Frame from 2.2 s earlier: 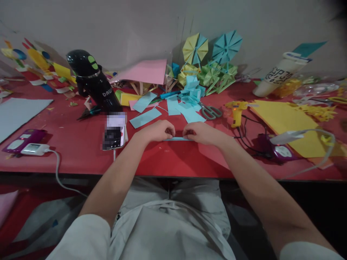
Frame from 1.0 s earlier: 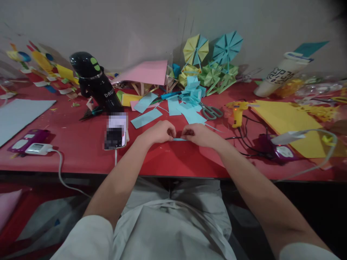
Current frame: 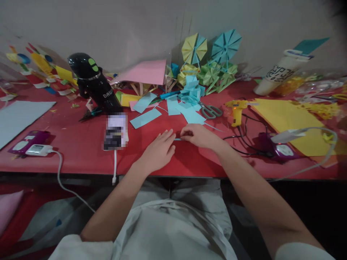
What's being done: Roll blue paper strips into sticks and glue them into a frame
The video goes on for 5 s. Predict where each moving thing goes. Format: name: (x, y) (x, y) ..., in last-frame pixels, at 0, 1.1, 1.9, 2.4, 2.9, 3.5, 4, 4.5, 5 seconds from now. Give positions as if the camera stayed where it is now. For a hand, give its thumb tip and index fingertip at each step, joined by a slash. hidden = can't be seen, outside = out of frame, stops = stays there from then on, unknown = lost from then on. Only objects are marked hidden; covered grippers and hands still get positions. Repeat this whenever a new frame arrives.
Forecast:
left hand: (172, 146)/(176, 135) (177, 152)/(177, 138) stops
right hand: (182, 137)/(181, 139) (183, 149)/(176, 140) (183, 149)/(177, 141) (184, 150)/(179, 140) (185, 150)/(179, 140) (185, 151)/(177, 142) (186, 148)/(179, 140) stops

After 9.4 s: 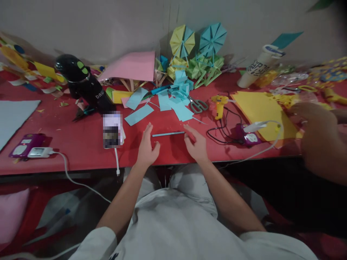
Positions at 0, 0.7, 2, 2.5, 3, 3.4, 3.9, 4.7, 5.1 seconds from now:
flat blue paper strip: hidden hidden (157, 120) (167, 119) (169, 117) (169, 117) (168, 120) stops
left hand: (157, 142)/(154, 124) (153, 129)/(156, 133) (157, 121)/(157, 117) (162, 118)/(163, 117) (160, 114)/(160, 113) (159, 114)/(160, 114) stops
right hand: (187, 135)/(183, 128) (186, 118)/(185, 117) (184, 114)/(180, 112) (170, 116)/(169, 115) (180, 113)/(180, 110) (180, 113)/(178, 111) (180, 114)/(178, 113) (179, 117)/(176, 114) (178, 118)/(177, 116)

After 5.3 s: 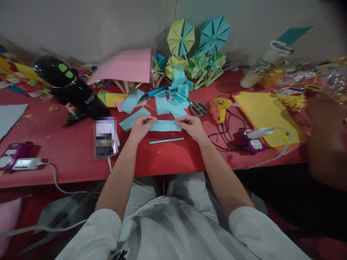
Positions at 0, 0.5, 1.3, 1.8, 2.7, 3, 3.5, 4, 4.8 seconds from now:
flat blue paper strip: (165, 126) (165, 126) (165, 126) (166, 125) (171, 129) (174, 134) (172, 138) (170, 138) (171, 131)
left hand: (156, 118)/(156, 120) (158, 121)/(157, 119) (158, 121)/(157, 120) (158, 121)/(158, 119) (171, 119)/(167, 123) (173, 124)/(168, 129) (167, 122)/(165, 122) (166, 121)/(165, 123) (173, 119)/(170, 124)
right hand: (176, 123)/(175, 122) (174, 121)/(176, 122) (175, 121)/(175, 120) (175, 119)/(176, 118) (169, 114)/(170, 115) (168, 119)/(172, 123) (166, 125)/(168, 127) (165, 125)/(170, 128) (172, 116)/(174, 119)

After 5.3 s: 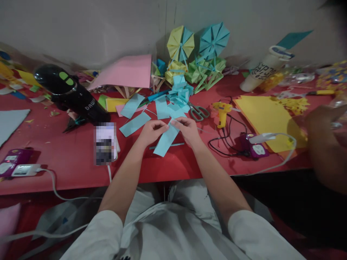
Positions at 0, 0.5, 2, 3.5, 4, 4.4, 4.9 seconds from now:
flat blue paper strip: (167, 138) (165, 138) (169, 133) (171, 126) (168, 128) stops
left hand: (171, 127)/(168, 130) (168, 128)/(166, 131) (170, 129)/(165, 131) (160, 125)/(159, 125) (156, 125)/(155, 127) (162, 125)/(161, 128) (164, 126)/(163, 128)
right hand: (171, 121)/(171, 124) (172, 120)/(172, 124) (177, 118)/(178, 120) (183, 115)/(182, 116) (180, 118)/(181, 121) stops

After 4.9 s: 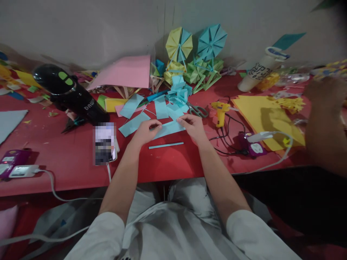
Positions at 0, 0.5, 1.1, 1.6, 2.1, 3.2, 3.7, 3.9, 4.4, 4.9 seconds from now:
flat blue paper strip: (168, 129) (167, 129) (163, 134) (165, 129) (169, 126) (167, 135) stops
left hand: (163, 126)/(163, 128) (164, 126)/(164, 129) (165, 127)/(165, 127) (161, 125)/(162, 127) (158, 125)/(158, 126) (160, 131)/(163, 131) (157, 130)/(160, 132) (159, 131)/(159, 133) (156, 133)/(158, 133) (154, 132)/(157, 132)
right hand: (177, 119)/(178, 122) (174, 120)/(175, 123) (170, 123)/(169, 125) (172, 121)/(172, 123) (181, 117)/(180, 119) (172, 129)/(168, 130) (171, 130)/(168, 131) (170, 131)/(168, 132) (176, 131)/(172, 132) (177, 129)/(173, 130)

